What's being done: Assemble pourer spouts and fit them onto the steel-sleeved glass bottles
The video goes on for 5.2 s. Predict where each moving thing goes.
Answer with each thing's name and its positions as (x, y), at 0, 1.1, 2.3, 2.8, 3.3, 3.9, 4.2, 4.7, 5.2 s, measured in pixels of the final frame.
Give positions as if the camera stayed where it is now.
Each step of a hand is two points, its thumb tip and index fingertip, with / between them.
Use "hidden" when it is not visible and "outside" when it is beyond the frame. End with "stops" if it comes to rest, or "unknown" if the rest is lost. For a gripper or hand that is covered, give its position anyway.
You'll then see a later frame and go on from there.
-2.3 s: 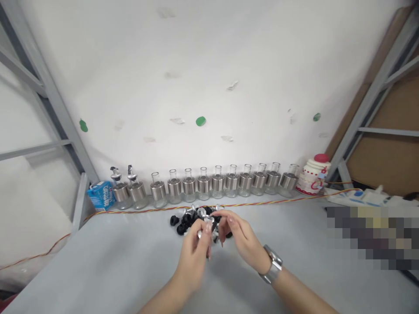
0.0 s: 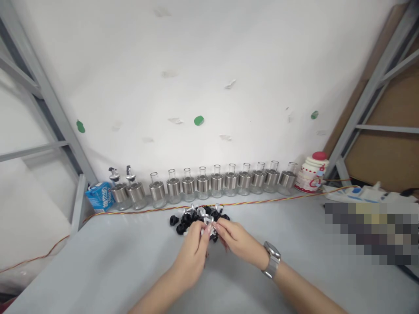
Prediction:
silver pourer spout body: (208, 227) (205, 224) (207, 229) (202, 235) (207, 239) (212, 233) (212, 232) (209, 233) (202, 237)
silver and black spout flip cap: (215, 226) (219, 218) (214, 226) (212, 221) (211, 224) (217, 222) (216, 221) (213, 224) (213, 224)
left hand: (209, 231)/(212, 235) (205, 229)/(206, 216) (207, 234)/(207, 214) (197, 217)/(206, 230) (203, 223)/(211, 232) (210, 231)/(213, 242) (212, 231)/(214, 238) (213, 235)/(217, 230) unknown
right hand: (216, 224)/(220, 240) (222, 220)/(216, 214) (215, 227)/(217, 237) (215, 224)/(215, 236) (213, 227)/(215, 239) (217, 222)/(220, 235) (216, 220)/(220, 233) (213, 223)/(216, 235) (236, 201)/(237, 216)

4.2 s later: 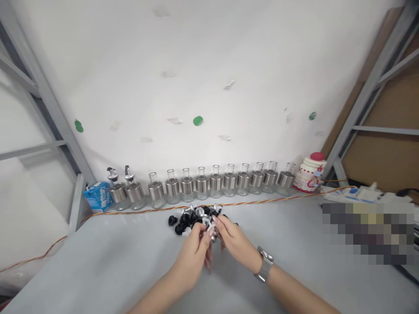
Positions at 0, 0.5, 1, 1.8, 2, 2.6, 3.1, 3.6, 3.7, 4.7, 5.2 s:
silver pourer spout body: (211, 232) (208, 233) (200, 237) hidden hidden hidden hidden hidden hidden hidden hidden
silver pourer spout body: hidden hidden hidden (205, 231) (206, 233) (207, 234) (206, 243) (206, 243) (208, 243) (207, 246) (204, 240)
silver and black spout flip cap: (214, 221) (211, 224) (212, 224) (212, 225) (212, 223) (209, 221) hidden hidden hidden hidden (210, 231)
left hand: (210, 231)/(212, 238) (211, 235)/(215, 230) unknown
right hand: (214, 220)/(218, 233) (211, 223)/(215, 235) (234, 201)/(235, 216) (215, 219)/(218, 234) (217, 217)/(215, 234) (211, 223)/(205, 227) (207, 233)/(208, 235) (205, 229)/(209, 234) (206, 230)/(209, 234) (207, 238)/(206, 240) (208, 232)/(207, 234)

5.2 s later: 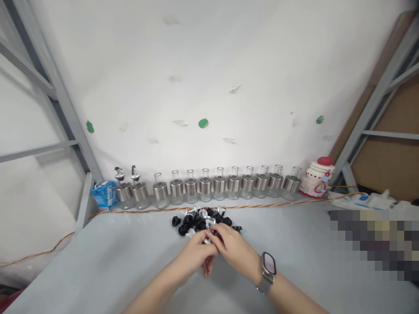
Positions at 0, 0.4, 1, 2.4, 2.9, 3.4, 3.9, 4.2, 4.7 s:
left hand: (215, 253)/(219, 245) (215, 248)/(217, 250) (218, 250)/(220, 247) (218, 248)/(219, 249) (215, 250)/(218, 251) (216, 246)/(217, 247) (215, 246)/(218, 246) (212, 243)/(215, 242) (215, 252)/(213, 246)
right hand: (212, 234)/(210, 236) (212, 236)/(213, 238) (215, 236)/(214, 237) (216, 234)/(215, 236) (216, 234)/(215, 238) (214, 231)/(212, 240) (214, 232)/(215, 243) (213, 239)/(210, 228) (217, 249)/(216, 238)

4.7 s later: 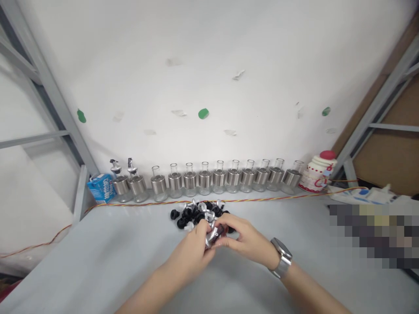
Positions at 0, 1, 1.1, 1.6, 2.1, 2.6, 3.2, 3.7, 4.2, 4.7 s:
silver pourer spout body: (211, 238) (209, 239) (209, 238) (210, 237) (207, 241) (209, 241) (214, 252) (213, 247) (201, 233) (208, 238)
silver and black spout flip cap: (218, 231) (211, 227) (211, 226) (212, 226) (215, 225) (218, 228) (215, 230) (217, 226) (209, 218) (209, 216)
left hand: (213, 245)/(211, 239) (209, 220)/(205, 242) (207, 220)/(204, 241) (208, 218)/(205, 239) (212, 217)/(212, 242) (223, 241)/(216, 243) (229, 257)/(223, 269) (234, 262)/(224, 249) (199, 213)/(209, 240) (205, 217)/(216, 242)
right hand: (216, 243)/(215, 231) (210, 246)/(215, 251) (208, 247)/(215, 252) (212, 247)/(216, 258) (215, 237)/(220, 244) (224, 222)/(223, 237) (214, 231)/(221, 250) (217, 225)/(224, 242) (209, 243)/(209, 212) (213, 231)/(207, 223)

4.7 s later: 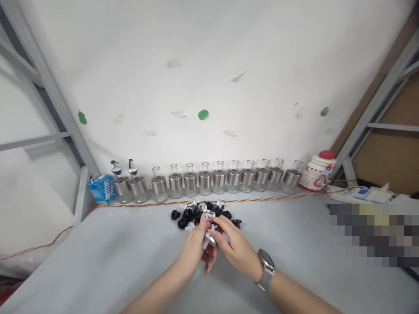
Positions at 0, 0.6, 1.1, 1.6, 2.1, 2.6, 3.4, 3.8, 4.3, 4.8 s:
silver pourer spout body: (209, 238) (213, 244) (209, 244) (208, 239) (208, 238) (209, 236) (217, 245) (213, 244) (211, 245) (201, 229)
silver and black spout flip cap: (209, 216) (215, 240) (214, 231) (212, 227) (213, 228) (216, 224) (218, 229) (217, 228) (215, 228) (212, 221)
left hand: (206, 217)/(217, 242) (225, 266)/(226, 261) (219, 255)/(221, 257) (217, 250)/(219, 253) (215, 253)/(220, 254) (224, 242)/(223, 238) (229, 248)/(226, 260) (225, 244)/(225, 248) (220, 250)/(220, 243) (208, 233)/(207, 224)
right hand: (213, 231)/(207, 223) (208, 247)/(213, 242) (211, 235)/(213, 239) (213, 229)/(212, 235) (213, 230)/(210, 235) (223, 223)/(214, 221) (218, 226)/(227, 242) (218, 227)/(221, 244) (215, 225)/(221, 243) (216, 229)/(211, 215)

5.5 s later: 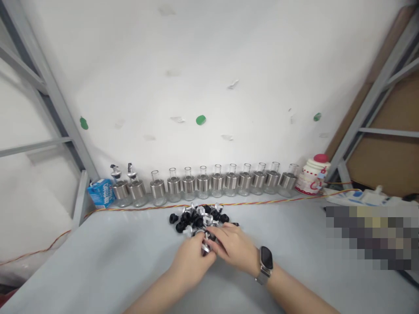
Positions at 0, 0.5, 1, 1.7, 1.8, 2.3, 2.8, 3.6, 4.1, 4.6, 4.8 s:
silver pourer spout body: (206, 248) (208, 247) (209, 252) (210, 252) (210, 254) (211, 255) stops
silver and black spout flip cap: (209, 235) (211, 233) (213, 236) (215, 238) (215, 239) (216, 242) stops
left hand: (209, 250)/(210, 247) (212, 247)/(214, 246) (212, 251)/(216, 244) (215, 252)/(219, 249) (216, 254)/(219, 251) (216, 256)/(219, 254) (216, 256)/(219, 253) (215, 258)/(218, 255) stops
right hand: (210, 242)/(206, 232) (209, 237)/(207, 233) (209, 246)/(207, 231) (210, 242)/(211, 237) (211, 243)/(211, 238) (210, 244)/(213, 242) stops

